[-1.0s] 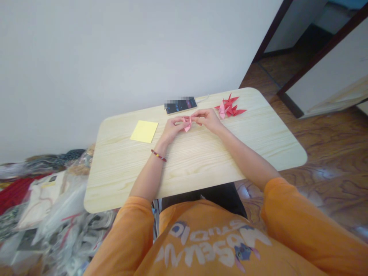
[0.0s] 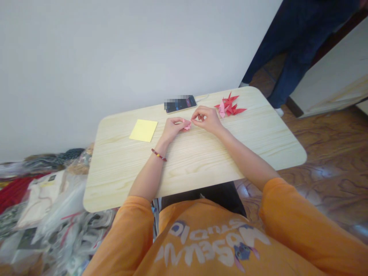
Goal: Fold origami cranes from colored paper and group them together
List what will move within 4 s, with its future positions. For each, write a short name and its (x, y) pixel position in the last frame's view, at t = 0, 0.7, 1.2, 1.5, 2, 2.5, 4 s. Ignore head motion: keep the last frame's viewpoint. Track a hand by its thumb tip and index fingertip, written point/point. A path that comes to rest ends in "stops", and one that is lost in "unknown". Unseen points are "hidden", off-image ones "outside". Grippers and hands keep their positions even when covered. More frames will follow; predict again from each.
left hand: (191, 122)/(188, 126) (191, 121)/(187, 123) (190, 119)/(187, 120) (190, 118)/(187, 119) (190, 119)/(188, 119) (191, 119)/(189, 120) (190, 118)/(187, 117)

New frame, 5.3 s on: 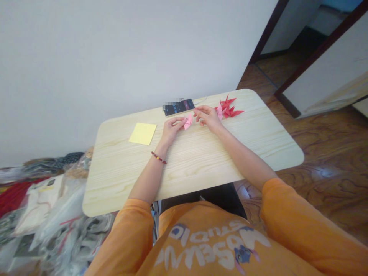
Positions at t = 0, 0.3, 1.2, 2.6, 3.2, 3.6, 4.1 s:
pink origami crane: (188, 122) (190, 122) (189, 121) (196, 110) (213, 114) stops
left hand: (187, 121)/(186, 119) (185, 119)/(184, 115) (185, 121)/(179, 119) (183, 120)/(183, 117) (183, 122)/(184, 117) (180, 120)/(180, 116) (157, 128)/(149, 122)
right hand: (193, 110)/(194, 112) (191, 115)/(196, 115) (192, 118)/(195, 116) (201, 108)/(200, 109) (216, 113)/(216, 112) (209, 110)/(208, 108) (178, 123)/(177, 124)

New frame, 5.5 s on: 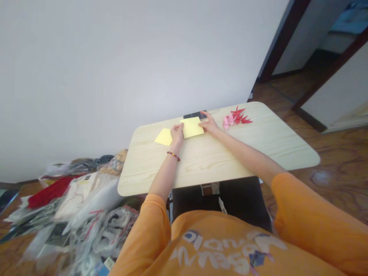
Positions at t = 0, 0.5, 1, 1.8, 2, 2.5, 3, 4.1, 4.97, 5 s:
yellow paper sheet: (192, 126) (195, 128) (194, 125) (199, 125) (202, 126) (202, 131) stops
left hand: (183, 121)/(181, 127) (192, 127)/(189, 125) (192, 128)/(192, 125) (197, 128)/(194, 127) (202, 131)/(199, 130) (199, 129)/(195, 129) (199, 128)/(196, 128) (200, 130)/(197, 124) stops
right hand: (198, 125)/(199, 114) (203, 133)/(198, 127) (202, 128)/(201, 127) (202, 126)/(204, 121) (203, 125)/(204, 124) (201, 130)/(202, 129) stops

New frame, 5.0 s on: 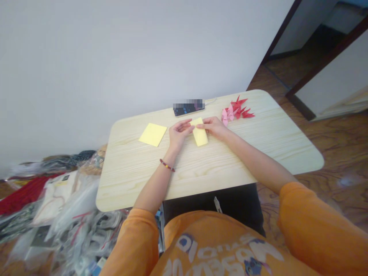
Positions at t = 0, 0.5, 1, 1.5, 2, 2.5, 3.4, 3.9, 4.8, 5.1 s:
left hand: (195, 127)/(191, 120) (194, 126)/(190, 120) (190, 123)/(184, 124) (194, 126)/(191, 120) (193, 125)/(190, 119) (193, 125)/(190, 119) (192, 128)/(189, 121) (196, 129)/(192, 123) (198, 131)/(194, 124) (193, 127)/(188, 121)
right hand: (196, 127)/(196, 128) (196, 127)/(197, 128) (194, 130)/(199, 132) (195, 130)/(198, 131) (195, 133)/(196, 133) (194, 133)/(198, 133) (196, 125)/(199, 128) (197, 123)/(200, 126) (197, 118)/(204, 124) (195, 122)/(202, 127)

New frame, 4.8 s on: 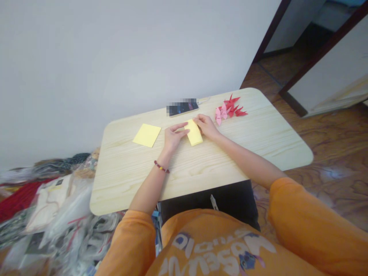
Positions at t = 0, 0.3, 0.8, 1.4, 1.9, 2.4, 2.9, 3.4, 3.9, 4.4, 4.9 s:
yellow paper sheet: (193, 133) (190, 129) (186, 125) (183, 124) (189, 131) (185, 131) (181, 128) (189, 132) (190, 127) (186, 126) (184, 126)
left hand: (191, 130)/(188, 124) (187, 127)/(182, 121) (183, 125)/(178, 119) (179, 124)/(174, 118) (188, 129)/(181, 116) (179, 123)/(171, 116) (173, 121)/(167, 117) (185, 127)/(185, 127) (174, 128)/(173, 128) (180, 124)/(173, 121) (183, 126)/(176, 119)
right hand: (191, 118)/(197, 124) (188, 121)/(196, 127) (189, 123)/(194, 131) (187, 123)/(194, 130) (188, 127)/(193, 125) (191, 129)/(193, 129) (191, 122)/(193, 123) (190, 125)/(190, 125) (194, 120)/(195, 121) (194, 119)/(191, 118) (190, 127)/(189, 128)

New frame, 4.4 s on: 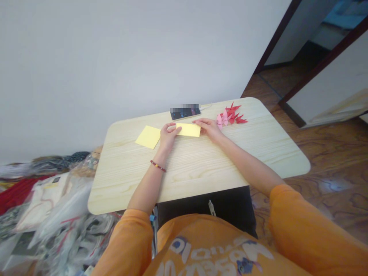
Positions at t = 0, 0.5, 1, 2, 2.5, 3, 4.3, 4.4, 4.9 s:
left hand: (182, 128)/(176, 125) (185, 130)/(179, 123) (187, 128)/(185, 125) stops
right hand: (196, 123)/(193, 123) (192, 131)/(191, 132) (192, 130)/(196, 128) (192, 128)/(192, 128) stops

